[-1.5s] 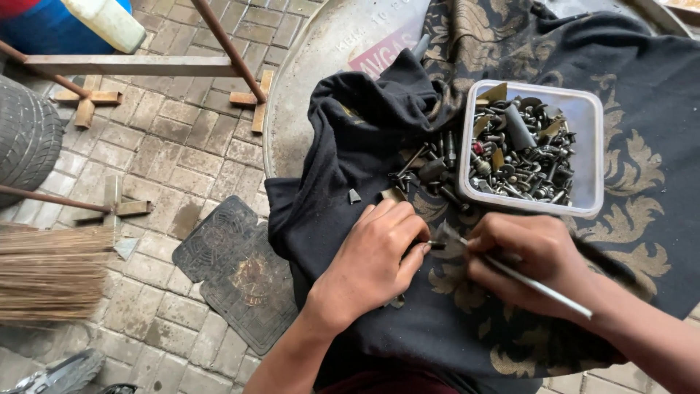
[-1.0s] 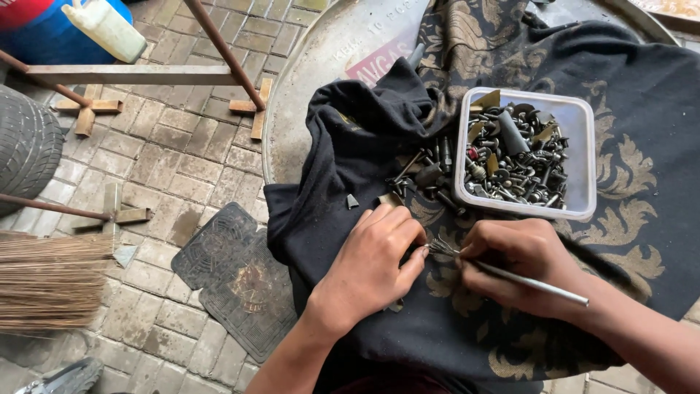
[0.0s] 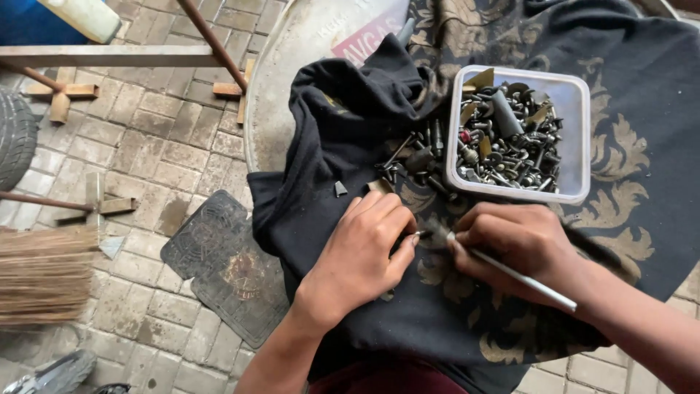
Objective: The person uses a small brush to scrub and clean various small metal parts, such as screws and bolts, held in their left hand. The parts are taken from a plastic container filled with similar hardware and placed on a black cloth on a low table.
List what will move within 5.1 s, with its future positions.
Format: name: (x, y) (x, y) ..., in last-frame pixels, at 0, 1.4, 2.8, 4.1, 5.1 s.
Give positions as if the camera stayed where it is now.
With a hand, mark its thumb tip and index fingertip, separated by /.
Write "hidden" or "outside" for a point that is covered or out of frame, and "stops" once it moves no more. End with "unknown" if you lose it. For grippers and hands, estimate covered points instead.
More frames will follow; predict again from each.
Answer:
small wire brush with silver handle: (501, 266) (512, 270) (520, 260) (521, 268) (520, 271)
left hand: (415, 236)/(406, 236) (415, 236)/(416, 234) (414, 239)/(421, 236) (413, 245)/(423, 242) (415, 249)/(421, 248)
right hand: (452, 252)/(467, 248) (456, 269)/(482, 264) (460, 254)/(491, 257) (459, 260)/(489, 262) (457, 266)/(487, 264)

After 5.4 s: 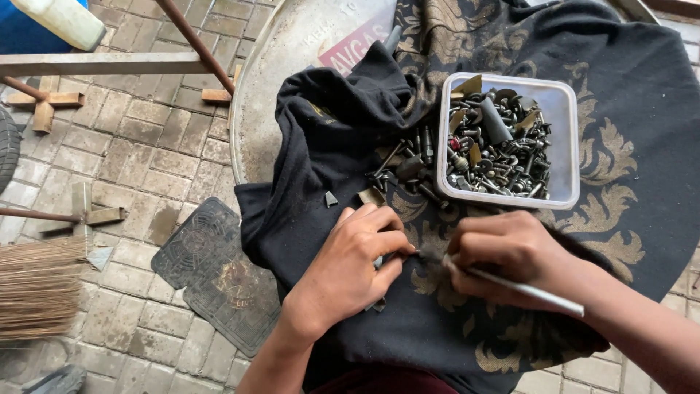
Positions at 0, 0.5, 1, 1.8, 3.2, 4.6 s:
small wire brush with silver handle: (503, 282) (513, 272) (517, 275) (503, 285) (504, 289) (505, 261)
right hand: (443, 268)/(470, 272) (452, 255)/(482, 258) (448, 271)/(477, 275) (444, 275)/(474, 274) (446, 270)/(469, 275) (449, 250)/(459, 245)

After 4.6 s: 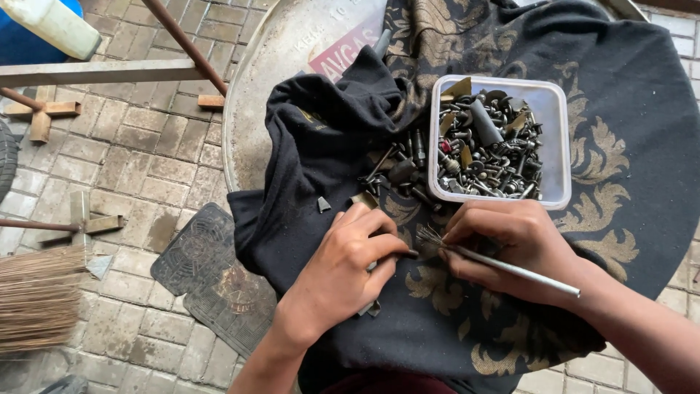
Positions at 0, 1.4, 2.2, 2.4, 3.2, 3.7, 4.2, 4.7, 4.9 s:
small wire brush with silver handle: (498, 264) (491, 284) (495, 269) (492, 271) (485, 284) (491, 291) (508, 271) stops
left hand: (395, 255)/(405, 252) (402, 248)/(401, 250) (401, 251)/(403, 252) (400, 253)/(402, 252) (402, 254)/(401, 250) (400, 258)/(395, 251) (401, 257)/(397, 252) (391, 238)/(407, 223) (393, 245)/(411, 227)
right hand: (441, 253)/(452, 248) (434, 282)/(463, 276) (437, 251)/(457, 255) (436, 262)/(451, 264) (434, 266)/(453, 270) (435, 280)/(463, 284) (442, 251)/(471, 256) stops

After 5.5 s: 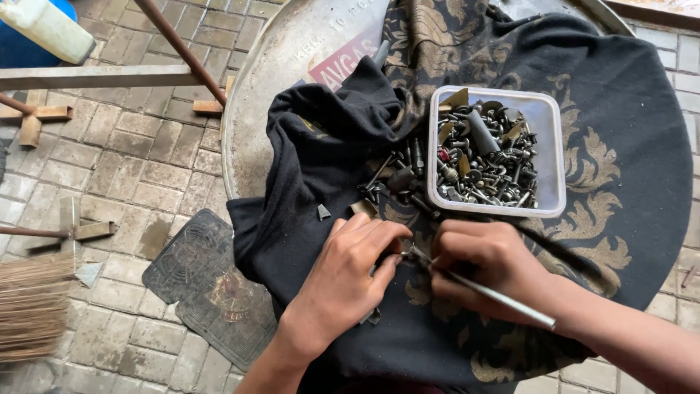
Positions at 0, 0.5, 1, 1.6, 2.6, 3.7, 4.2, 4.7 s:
left hand: (393, 257)/(407, 239) (393, 256)/(407, 242) (394, 257)/(406, 241) (399, 257)/(408, 242) (397, 255)/(400, 255) (398, 263)/(400, 263) (398, 260)/(402, 259) (397, 263)/(403, 256)
right hand: (427, 271)/(450, 275) (431, 270)/(454, 273) (428, 274)/(448, 276) (427, 269)/(447, 277) (429, 254)/(456, 267) (433, 267)/(465, 279) (437, 261)/(462, 269) (433, 265)/(455, 276)

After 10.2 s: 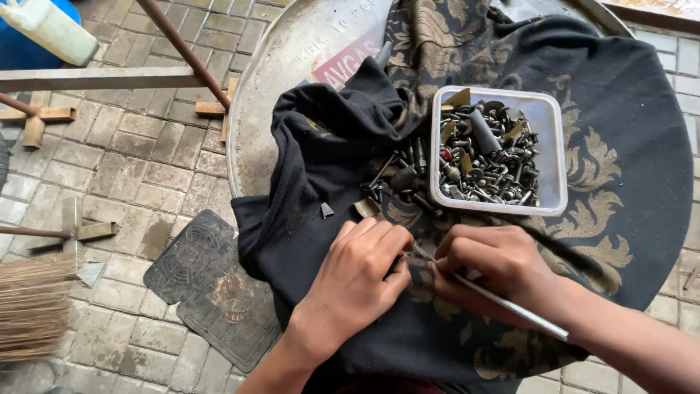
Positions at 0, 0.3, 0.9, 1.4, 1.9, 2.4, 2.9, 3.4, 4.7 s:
right hand: (429, 272)/(456, 275) (432, 272)/(454, 274) (426, 275)/(449, 277) (435, 252)/(459, 261) (432, 260)/(451, 268) (439, 249)/(465, 259) (430, 264)/(453, 272) stops

